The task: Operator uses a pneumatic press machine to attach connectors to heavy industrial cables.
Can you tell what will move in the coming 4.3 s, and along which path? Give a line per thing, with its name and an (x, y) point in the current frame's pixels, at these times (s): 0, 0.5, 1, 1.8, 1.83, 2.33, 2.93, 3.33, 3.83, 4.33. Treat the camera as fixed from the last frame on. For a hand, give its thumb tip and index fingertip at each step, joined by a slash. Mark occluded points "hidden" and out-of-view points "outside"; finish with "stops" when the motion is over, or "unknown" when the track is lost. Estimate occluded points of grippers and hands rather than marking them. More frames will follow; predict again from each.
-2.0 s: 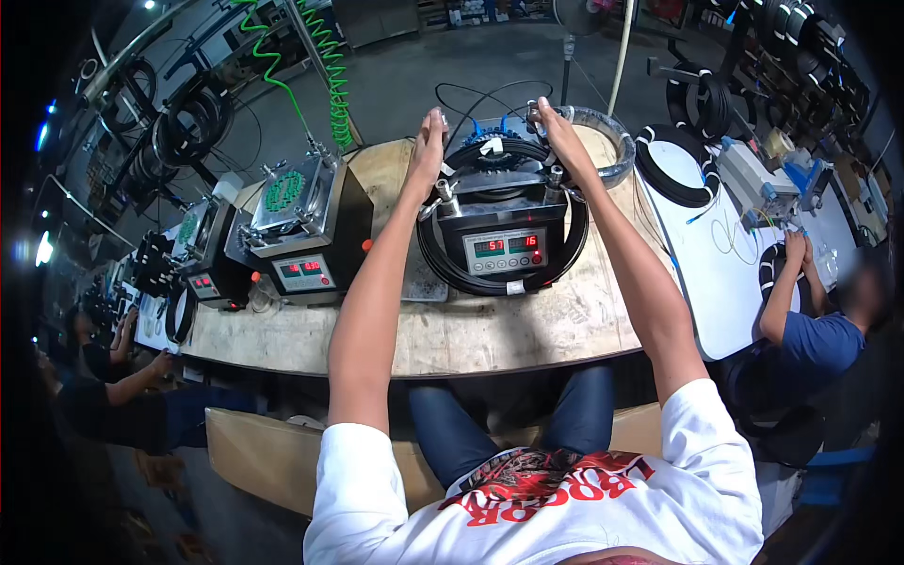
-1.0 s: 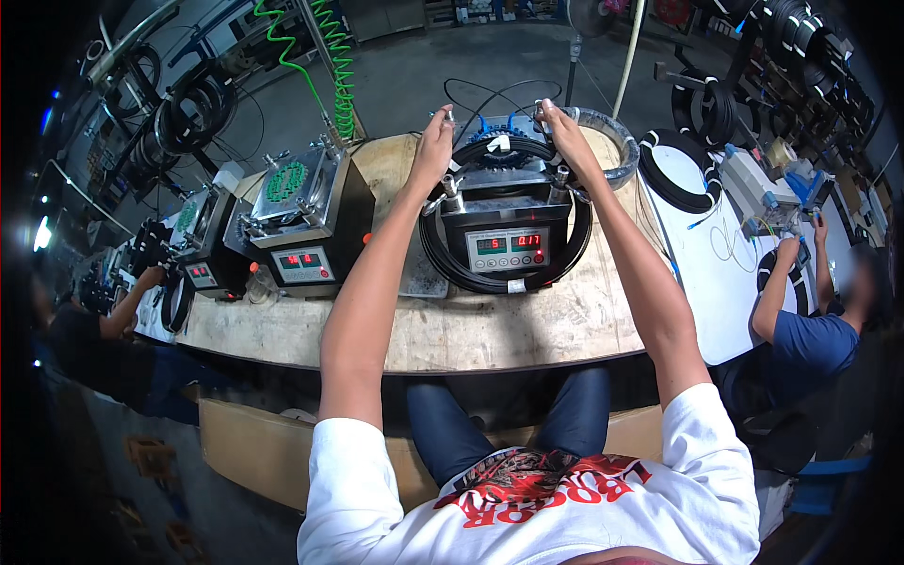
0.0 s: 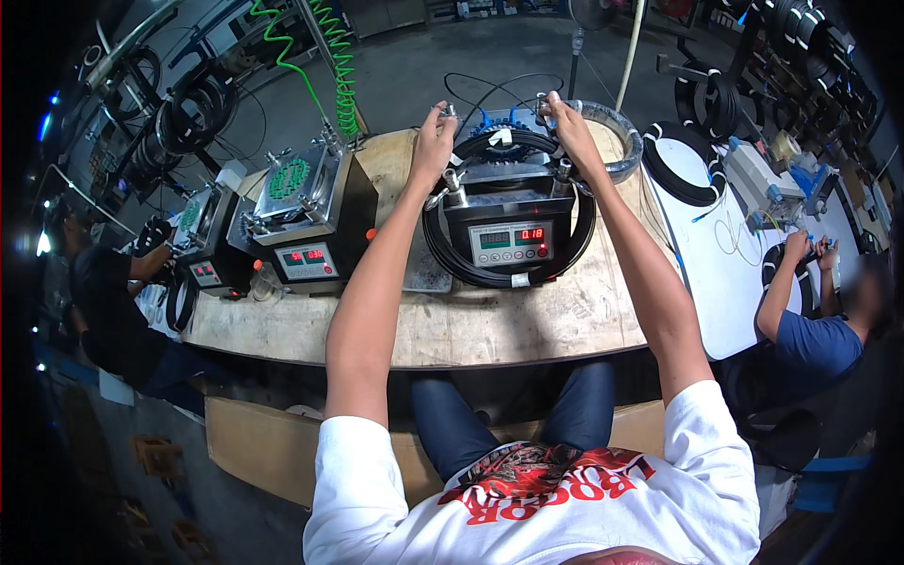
left hand: (453, 117)/(446, 106) (456, 116)/(450, 104) (448, 110)/(449, 106) (444, 108)/(441, 102) (445, 107)/(441, 101) (450, 105)/(446, 97) (446, 97)/(449, 107) (448, 109)/(450, 103) (446, 105)/(450, 102) (482, 112)/(443, 96)
right hand: (555, 94)/(545, 111) (552, 96)/(544, 109) (556, 94)/(545, 107) (553, 94)/(542, 114) (554, 94)/(543, 114) (552, 90)/(541, 108) (546, 94)/(544, 102) (541, 106)/(543, 101) (545, 96)/(544, 102) (522, 109)/(545, 103)

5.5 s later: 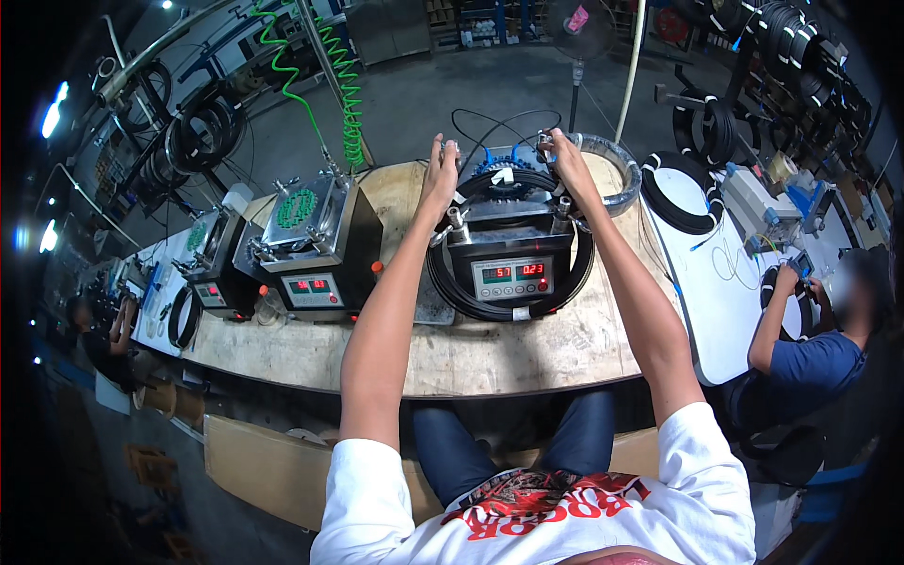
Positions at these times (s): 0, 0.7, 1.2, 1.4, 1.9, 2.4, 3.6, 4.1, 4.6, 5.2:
left hand: (450, 140)/(438, 136) (451, 144)/(442, 128) (455, 145)/(447, 130) (456, 147)/(448, 130) (461, 144)/(456, 128) (460, 148)/(461, 132) (460, 147)/(461, 137) (456, 147)/(461, 139) (451, 146)/(457, 143) (450, 148)/(447, 136)

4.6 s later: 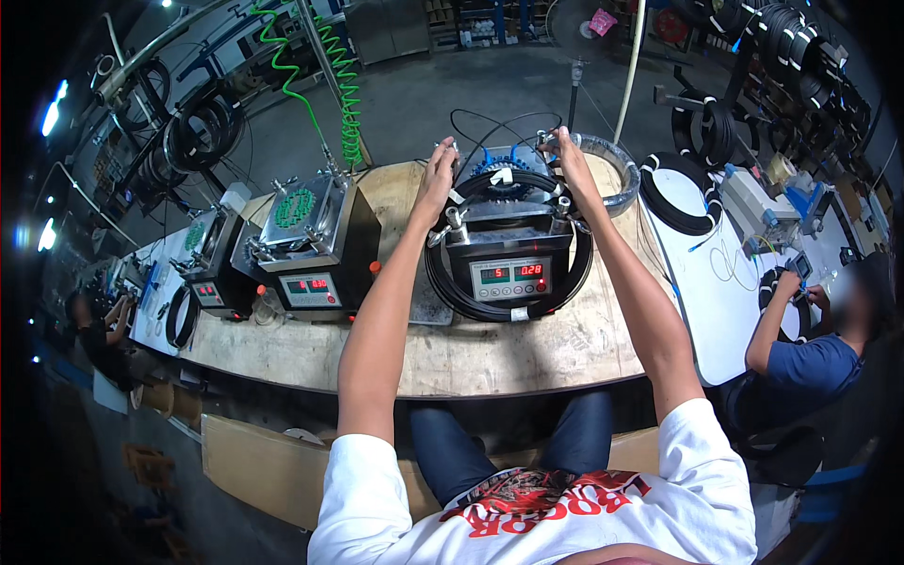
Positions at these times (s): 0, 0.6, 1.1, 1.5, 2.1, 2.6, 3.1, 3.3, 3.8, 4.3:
right hand: (564, 128)/(549, 136) (565, 128)/(549, 131) (565, 126)/(551, 130) (563, 126)/(554, 128) (565, 127)/(559, 125) (561, 126)/(561, 122) (560, 127)/(561, 124) (560, 128)/(561, 124) (554, 127)/(553, 146) (550, 136)/(540, 131)

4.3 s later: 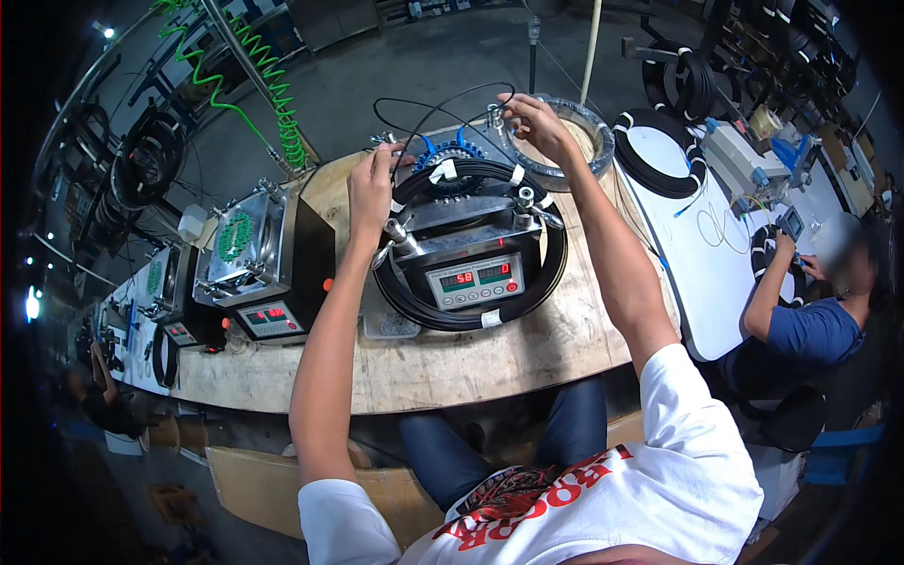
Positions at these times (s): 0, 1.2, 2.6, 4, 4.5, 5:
left hand: (384, 144)/(403, 149) (391, 144)/(398, 140) (387, 112)/(427, 125) (428, 249)/(381, 217) (434, 253)/(385, 197) (437, 254)/(381, 194)
right hand: (511, 105)/(499, 101) (505, 131)/(505, 110) (513, 172)/(514, 142) (547, 190)/(561, 165) (530, 212)/(558, 171) (502, 200)/(510, 174)

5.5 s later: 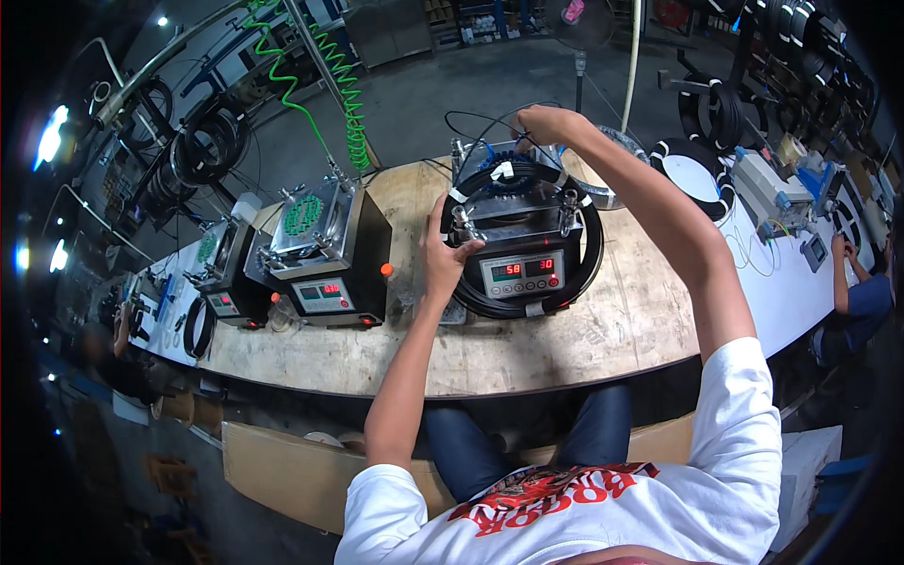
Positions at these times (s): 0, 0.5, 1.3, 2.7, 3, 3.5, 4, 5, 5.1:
coiled black cable with blue connectors: (523, 239) (525, 239) (518, 239) (519, 239) (515, 236) (516, 234) (515, 238) (535, 381) (534, 371)
left hand: (491, 243)/(446, 193) (492, 243)/(448, 193) (442, 195)/(436, 180) (433, 179)/(435, 175) (420, 252)/(422, 230) (430, 252)/(428, 239) (446, 258)/(434, 240) (477, 382)/(467, 381) (476, 372)/(464, 371)
right hand: (521, 150)/(517, 136) (520, 153)/(530, 143) (565, 145)/(564, 146) (599, 145)/(583, 153) (621, 225)/(610, 192) (615, 224)/(604, 189) (595, 239)/(595, 222) (592, 358)/(606, 358) (590, 348)/(606, 348)

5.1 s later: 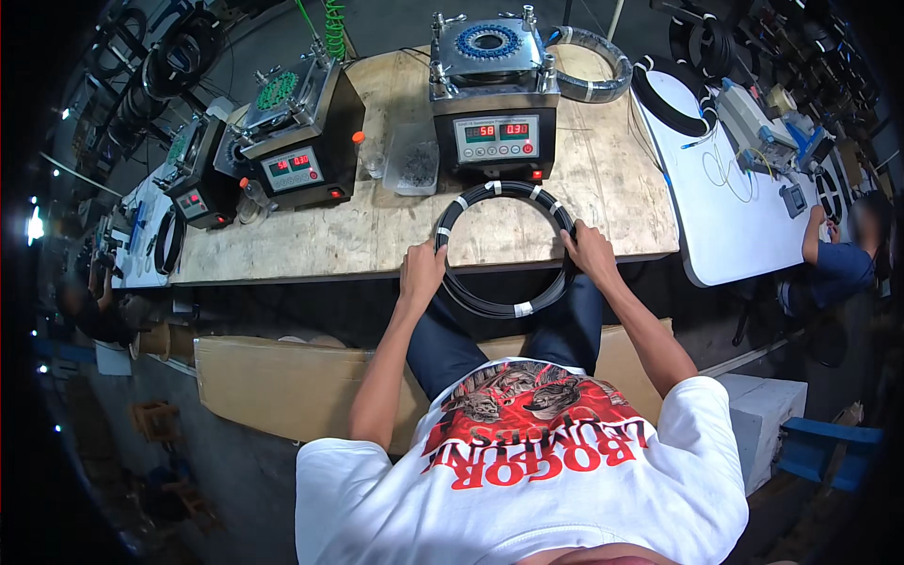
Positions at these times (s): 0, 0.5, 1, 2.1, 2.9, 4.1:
square metal fixture plate with blue ring: (487, 45) (487, 45) (489, 32) (433, 9) stops
air blow gun with green coiled hose: (319, 49) (319, 49) (319, 49) (319, 49) (327, 55) outside
left hand: (446, 250)/(434, 250) (425, 90)/(428, 105) (461, 41)/(455, 41) (431, 60)/(423, 61) (341, 39)/(335, 37) outside
right hand: (563, 234)/(580, 238) (563, 76)/(561, 86) (528, 22)/(530, 29) (542, 40)/(537, 34) (562, 42)/(551, 27) (472, 4)/outside

